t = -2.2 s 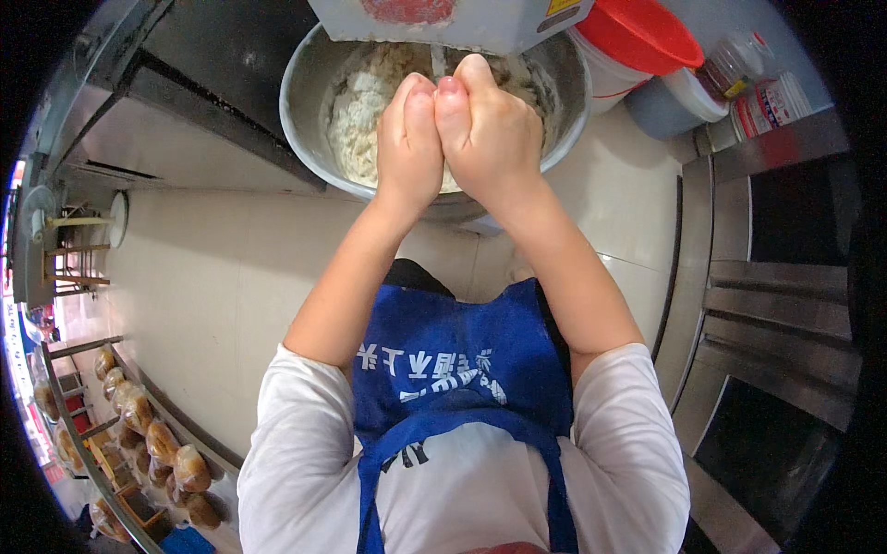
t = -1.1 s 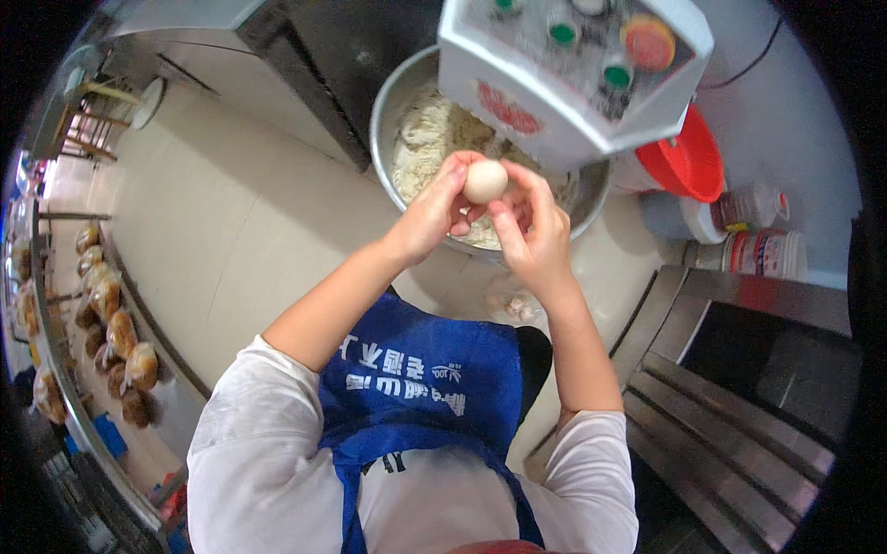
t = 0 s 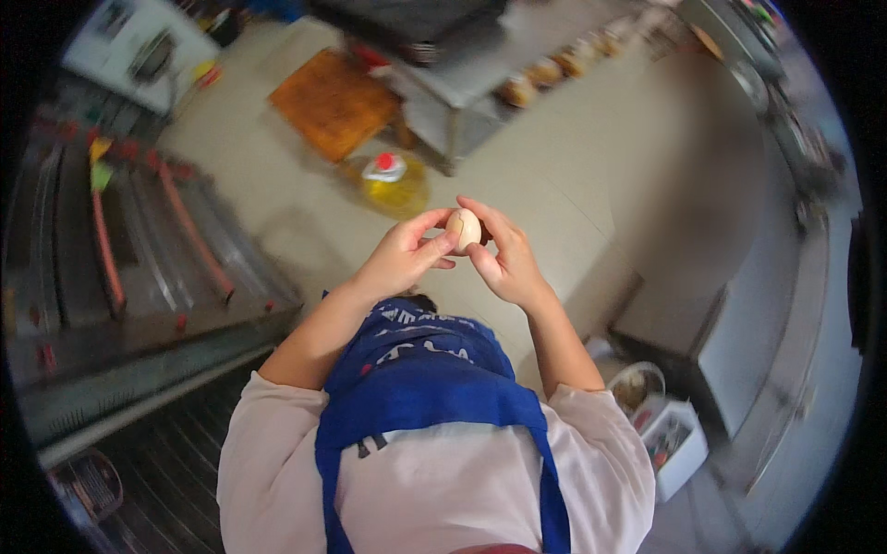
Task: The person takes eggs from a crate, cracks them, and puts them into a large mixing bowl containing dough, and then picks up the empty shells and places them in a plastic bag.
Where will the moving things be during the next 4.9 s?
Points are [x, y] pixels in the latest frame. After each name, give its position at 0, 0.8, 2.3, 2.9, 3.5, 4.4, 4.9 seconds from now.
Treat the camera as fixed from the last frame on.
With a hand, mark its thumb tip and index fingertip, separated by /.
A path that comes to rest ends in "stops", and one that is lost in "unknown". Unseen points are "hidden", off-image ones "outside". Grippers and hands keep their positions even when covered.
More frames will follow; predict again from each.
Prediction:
cream-colored egg: [463, 230] [178, 130] [140, 56] [148, 50] [149, 50] [151, 49] [141, 56]
white faucet handle with red cap: hidden hidden [135, 36] [138, 40] [155, 48] [133, 37] [128, 36]
left hand: [455, 230]/[464, 214] [168, 128]/[178, 122] [137, 58]/[141, 53] [148, 47]/[149, 47] [149, 55]/[153, 52] [149, 49]/[152, 45] [143, 53]/[146, 52]
right hand: [474, 248]/[466, 202] [195, 96]/[197, 84] [131, 39]/[133, 32] [135, 37]/[133, 36] [144, 53]/[145, 54] [136, 36]/[137, 34] [144, 41]/[145, 39]

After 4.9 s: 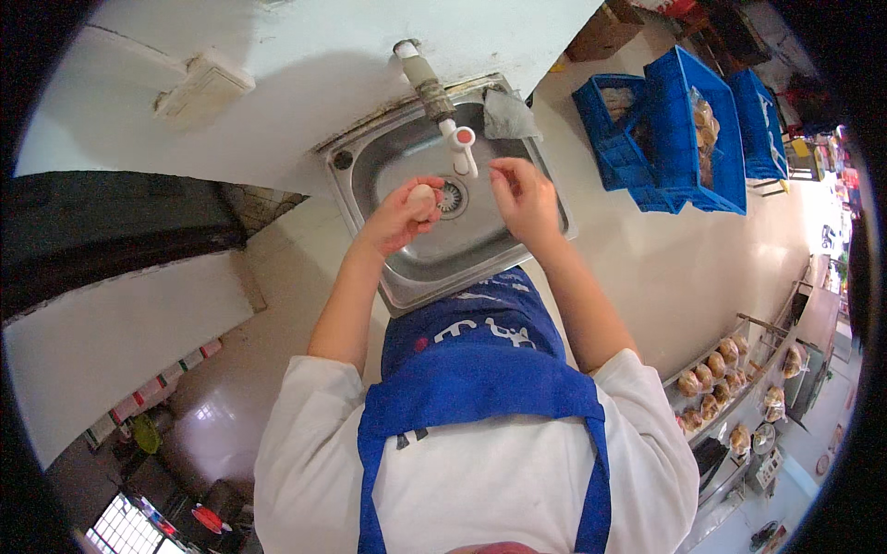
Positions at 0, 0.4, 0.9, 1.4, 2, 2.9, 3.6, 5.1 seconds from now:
cream-colored egg: [421, 199] [418, 193] [440, 213] [473, 207] [477, 192] [465, 197] [455, 210] [451, 234]
left hand: [439, 205]/[441, 194] [434, 219]/[439, 207] [432, 204]/[449, 204] [454, 187]/[471, 204] [450, 181]/[479, 194] [443, 190]/[473, 208] [431, 189]/[458, 202] [446, 199]/[461, 212]
right hand: [482, 191]/[486, 179] [471, 188]/[461, 193] [450, 227]/[449, 200] [463, 210]/[473, 196] [471, 191]/[483, 186] [463, 215]/[476, 182] [454, 229]/[469, 199] [471, 221]/[464, 217]

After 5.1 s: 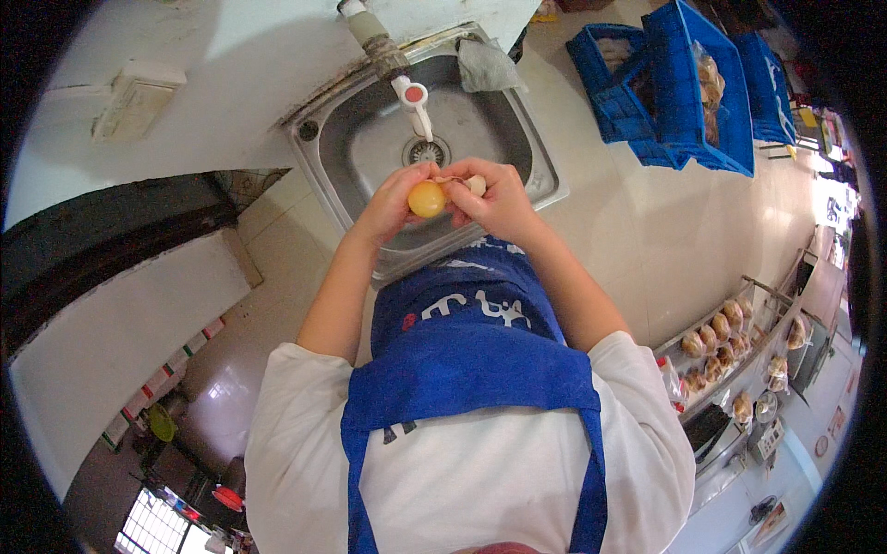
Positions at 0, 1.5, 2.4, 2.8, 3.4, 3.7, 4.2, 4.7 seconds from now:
cream-colored egg: [427, 199] [422, 191] [427, 185] [433, 170] [457, 182] [558, 179] [669, 421] [610, 516]
broken eggshell piece: [474, 184] [552, 73] hidden hidden hidden hidden hidden hidden
left hand: [420, 161]/[437, 175] [409, 169]/[429, 187] [404, 194]/[428, 181] [411, 178]/[435, 168] [441, 164]/[466, 173] [549, 159]/[567, 175] [682, 413]/[672, 421] [616, 514]/[613, 512]
right hand: [446, 186]/[440, 181] [547, 73]/[545, 81] outside outside [653, 37]/[614, 17] [677, 216]/[678, 190] [634, 442]/[642, 440] [609, 515]/[607, 519]

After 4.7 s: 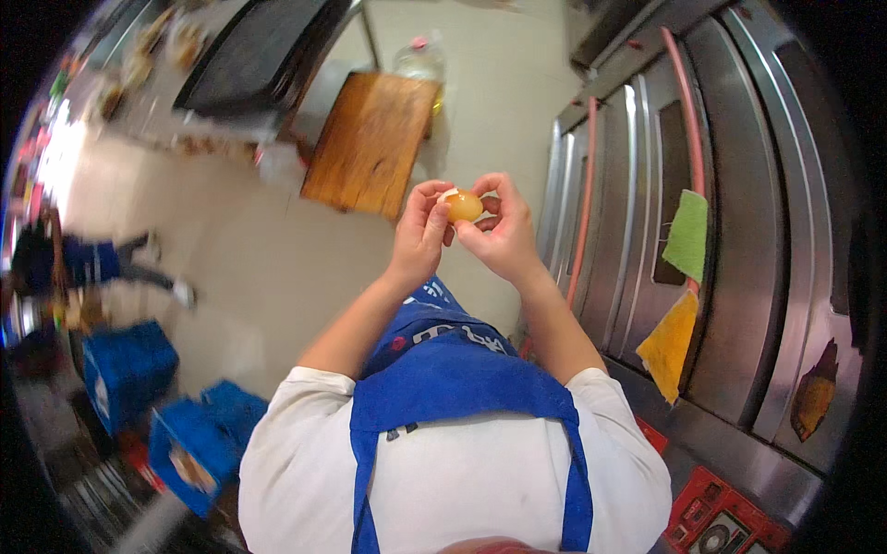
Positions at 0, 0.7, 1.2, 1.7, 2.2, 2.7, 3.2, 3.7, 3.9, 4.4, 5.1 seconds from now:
cream-colored egg: [462, 206] outside outside outside outside outside [504, 3] stops
white egg: hidden hidden hidden hidden hidden hidden hidden [511, 12] [514, 15] [524, 17] outside
left hand: [442, 203]/[450, 191] outside outside outside outside outside/[504, 3] [493, 10]/[493, 11] [490, 10]/[491, 11] [489, 10]/[489, 11] [490, 13]/[489, 11] outside/[490, 0]
right hand: [462, 225]/[475, 197] [565, 0]/outside outside outside outside outside [508, 9]/[508, 8] [511, 14]/[514, 11] [512, 15]/[515, 14] [528, 17]/[522, 17] outside

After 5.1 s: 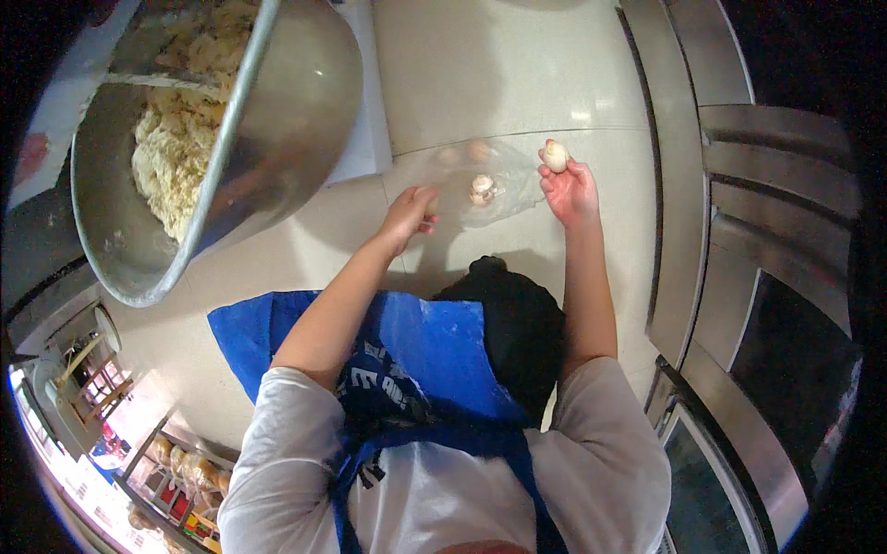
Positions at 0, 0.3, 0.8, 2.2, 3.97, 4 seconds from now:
white egg: [554, 157] [524, 95] [429, 74] [159, 107] [247, 99] [242, 98]
light brown egg: [431, 205] [396, 220] [341, 294] [177, 189] hidden hidden
left hand: [433, 190]/[431, 194] [404, 213]/[410, 216] [347, 287]/[350, 282] [140, 199]/[194, 154] [167, 197]/[172, 161] [163, 193]/[167, 159]
right hand: [567, 157]/[548, 143] [512, 99]/[526, 85] [428, 82]/[430, 62] [182, 187]/[137, 14] [255, 112]/[232, 83] [255, 111]/[232, 81]

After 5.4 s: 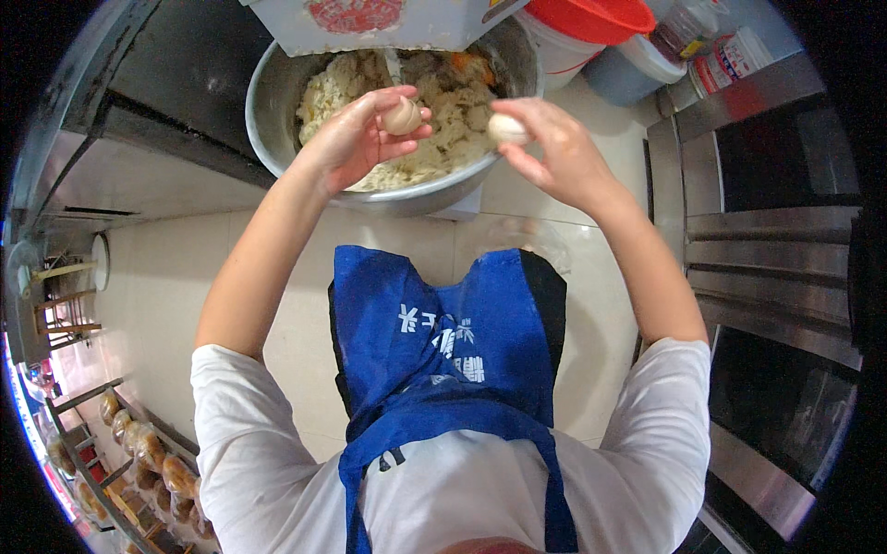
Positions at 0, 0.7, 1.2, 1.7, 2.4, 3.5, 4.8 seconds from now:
white egg: [507, 129] [456, 116] [463, 100] [478, 113] [459, 114] [469, 93] [458, 96]
left hand: [398, 95]/[417, 97] [446, 143]/[448, 101] [460, 130]/[451, 68] [474, 121]/[478, 90] [455, 119]/[462, 103] [458, 94]/[470, 89] [428, 83]/[456, 100]
right hand: [511, 140]/[507, 99] [453, 104]/[467, 98] [471, 115]/[473, 72] [480, 144]/[484, 83] [464, 138]/[461, 93] [467, 114]/[476, 74] [478, 94]/[458, 71]

